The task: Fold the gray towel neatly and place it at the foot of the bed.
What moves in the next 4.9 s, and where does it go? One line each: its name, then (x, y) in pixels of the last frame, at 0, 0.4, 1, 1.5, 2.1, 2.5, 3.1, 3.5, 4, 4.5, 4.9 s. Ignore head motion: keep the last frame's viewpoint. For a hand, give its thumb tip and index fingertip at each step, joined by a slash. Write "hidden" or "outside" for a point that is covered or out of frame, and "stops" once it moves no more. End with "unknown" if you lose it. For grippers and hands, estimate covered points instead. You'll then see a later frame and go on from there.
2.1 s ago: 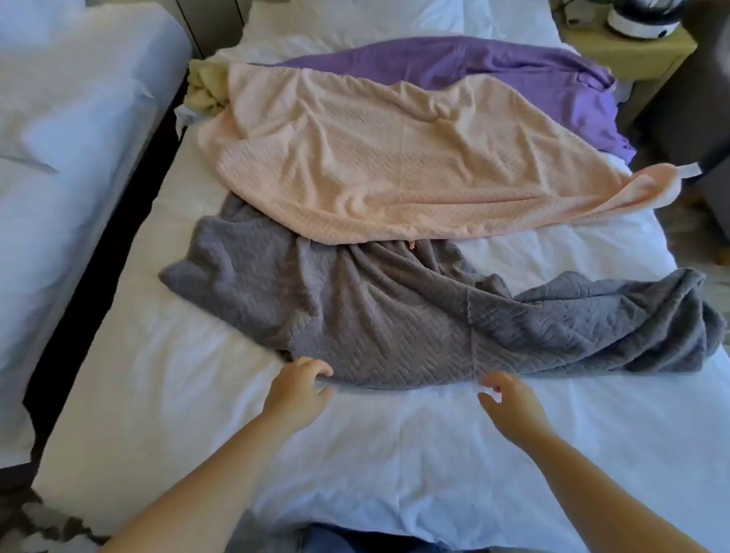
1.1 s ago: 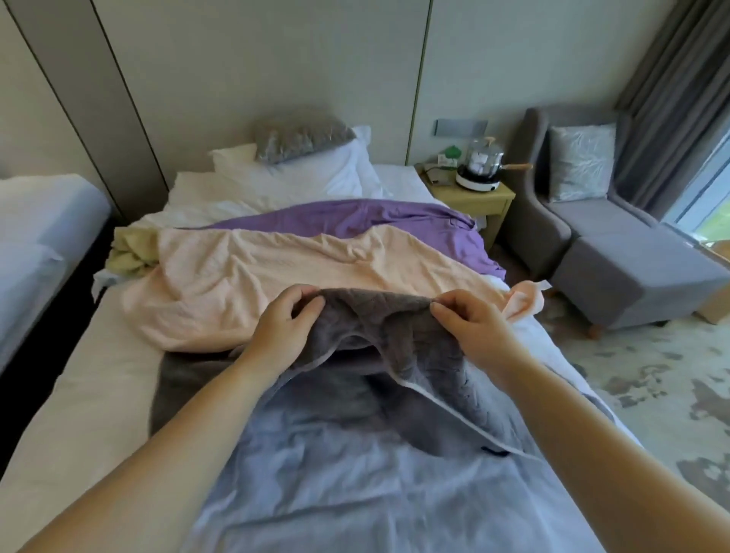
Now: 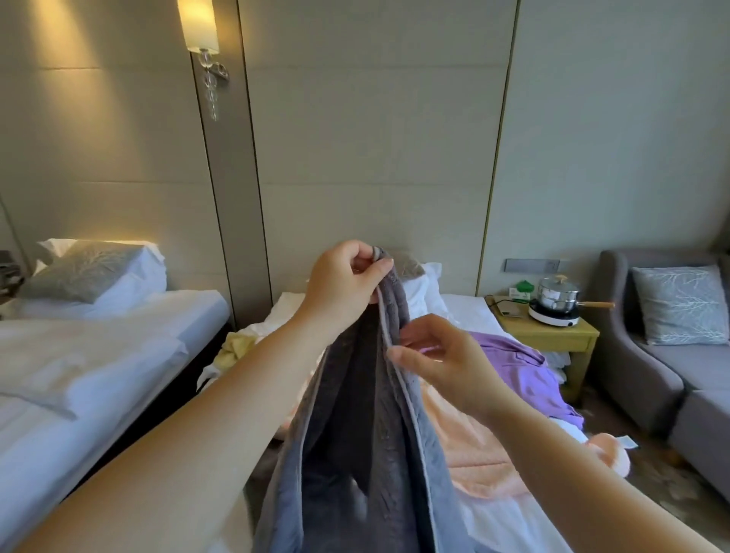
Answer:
gray herringbone towel: (363, 428) (373, 436) (372, 430) (389, 369) (381, 450) (376, 472) (354, 431) (359, 414) (401, 478) (365, 448) (347, 446)
left hand: (388, 260)/(382, 263) (350, 314)/(354, 306) (376, 263)/(374, 267) (313, 176)/(312, 179) (425, 333)/(432, 324) (429, 327)/(432, 329) (366, 240)/(357, 243) (303, 252)/(296, 252) (416, 348)/(410, 351) (390, 287)/(393, 285) (334, 281)/(345, 277)
right hand: (389, 349)/(398, 340) (430, 325)/(429, 326) (384, 352)/(398, 348) (437, 295)/(438, 298) (421, 333)/(421, 334) (425, 399)/(421, 381) (370, 417)/(375, 397) (428, 348)/(430, 351) (427, 364)/(420, 351) (409, 392)/(401, 365) (401, 371)/(420, 379)

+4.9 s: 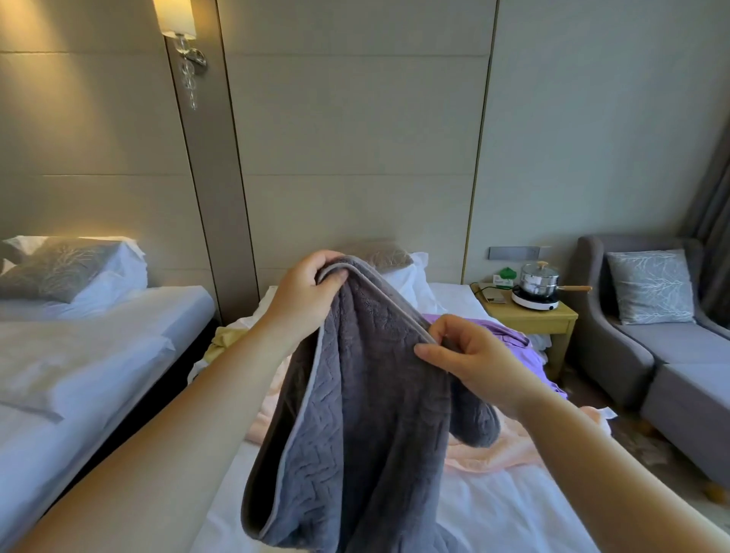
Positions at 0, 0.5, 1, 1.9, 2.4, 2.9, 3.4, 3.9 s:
gray herringbone towel: (363, 422) (405, 449) (402, 440) (402, 453) (410, 449) (376, 451) (366, 444) (376, 409)
left hand: (344, 264)/(355, 260) (410, 343)/(406, 346) (368, 331)/(398, 317) (397, 334)/(409, 311) (422, 357)/(415, 347) (397, 344)/(389, 335) (360, 311)/(378, 317) (348, 247)/(364, 242)
right hand: (415, 347)/(432, 354) (414, 352)/(419, 345) (438, 355)/(460, 349) (420, 372)/(429, 359) (419, 350)/(430, 341) (422, 347)/(419, 344) (384, 372)/(388, 359) (398, 331)/(386, 320)

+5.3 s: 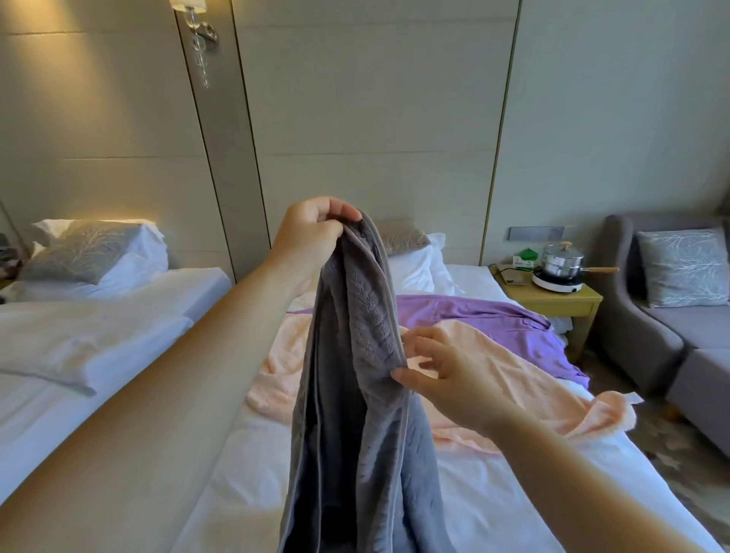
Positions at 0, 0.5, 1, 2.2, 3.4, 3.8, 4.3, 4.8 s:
gray herringbone towel: (363, 410) (381, 413) (403, 436) (391, 432) (383, 427) (393, 422) (430, 448) (411, 431)
left hand: (328, 234)/(357, 218) (340, 231)/(353, 237) (407, 295)/(410, 293) (431, 318)/(418, 269) (398, 269)/(398, 266) (351, 260)/(353, 258) (449, 356)/(445, 352) (430, 320)/(425, 318)
right hand: (394, 373)/(394, 368) (432, 317)/(432, 320) (440, 338)/(440, 320) (422, 314)/(420, 319) (414, 380)/(418, 366) (453, 363)/(474, 365) (451, 364)/(463, 348) (476, 378)/(474, 338)

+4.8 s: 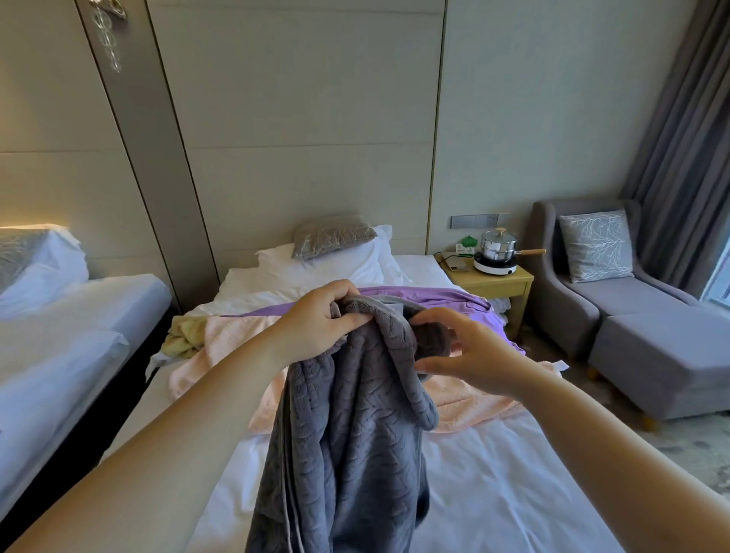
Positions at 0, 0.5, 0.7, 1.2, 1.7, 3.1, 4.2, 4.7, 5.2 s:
gray herringbone towel: (351, 428) (346, 403) (333, 397) (317, 528) (329, 550) (320, 457) outside outside outside
left hand: (366, 313)/(361, 313) (336, 293)/(323, 293) (318, 291)/(313, 289) (252, 480)/(228, 476) (252, 446)/(238, 450) outside outside outside outside
right hand: (412, 367)/(409, 327) (413, 290)/(417, 277) (395, 275)/(396, 268) (374, 426)/(380, 426) (383, 423)/(391, 427) (418, 534)/(414, 533) outside outside outside

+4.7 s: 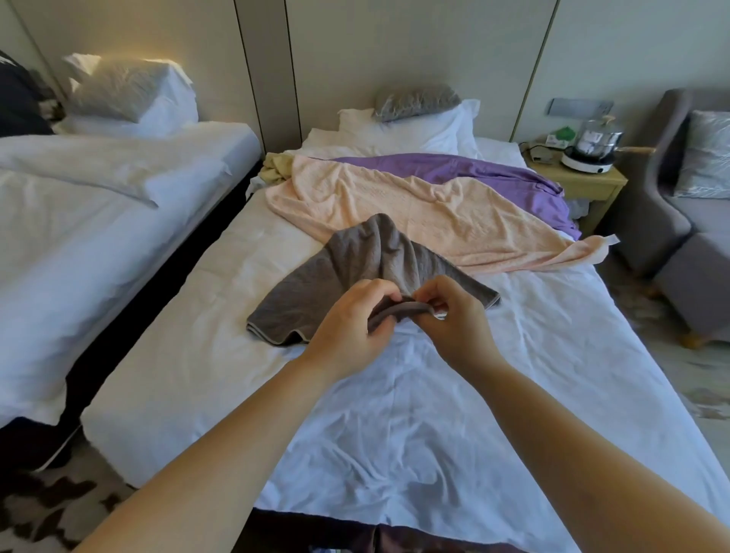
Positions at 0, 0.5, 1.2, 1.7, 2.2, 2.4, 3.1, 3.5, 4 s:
gray herringbone towel: (367, 274) (377, 247) (334, 173) (343, 164) (360, 153) (356, 189) (362, 281) (382, 164) (393, 169)
left hand: (395, 315)/(398, 297) (379, 225)/(381, 212) (364, 108)/(365, 98) (374, 114)/(367, 108) (352, 63)/(355, 60) (328, 108)/(327, 109) (328, 286)/(315, 291) (338, 146)/(333, 142) (327, 187)/(328, 187)
right hand: (413, 312)/(418, 305) (404, 269)/(402, 255) (371, 124)/(376, 101) (376, 112)/(379, 122) (409, 154)/(411, 148) (419, 195)/(420, 184) (410, 281)/(410, 274) (434, 148)/(428, 139) (449, 196)/(439, 192)

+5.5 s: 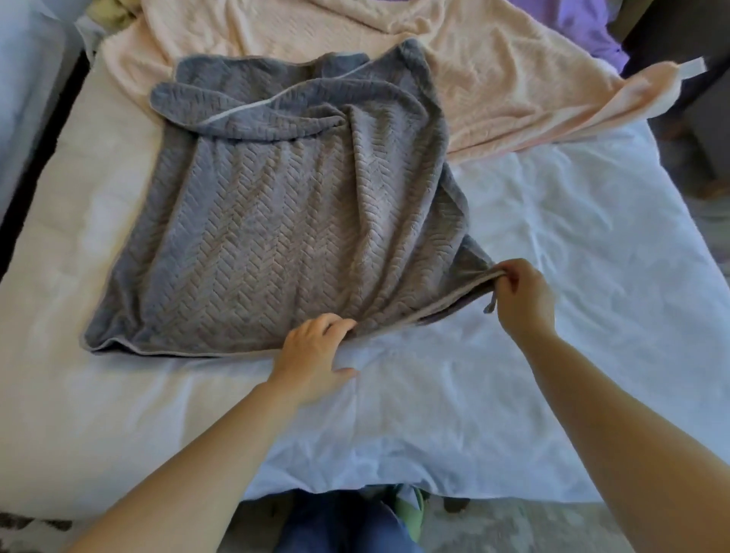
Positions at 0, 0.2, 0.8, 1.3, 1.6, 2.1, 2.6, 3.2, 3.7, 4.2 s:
gray herringbone towel: (294, 217) (331, 220) (356, 246) (350, 237) (326, 241) (301, 231) (300, 169) (309, 156) (311, 159) (343, 164)
left hand: (358, 364)/(353, 316) (382, 364)/(390, 314) (323, 378)/(311, 344) (178, 343)/(145, 358) (153, 322)/(146, 332) (49, 320)/(29, 301) (110, 169)/(110, 151) (177, 150)/(185, 143) (190, 84)/(202, 75) (282, 83)/(282, 67)
right hand: (509, 280)/(491, 273) (602, 333)/(583, 323) (600, 395)/(587, 383) (368, 346)/(366, 332) (288, 367)/(299, 327) (333, 327)/(318, 316) (368, 195)/(364, 189) (328, 124)/(321, 118) (372, 112)/(371, 114) (434, 99)/(422, 92)

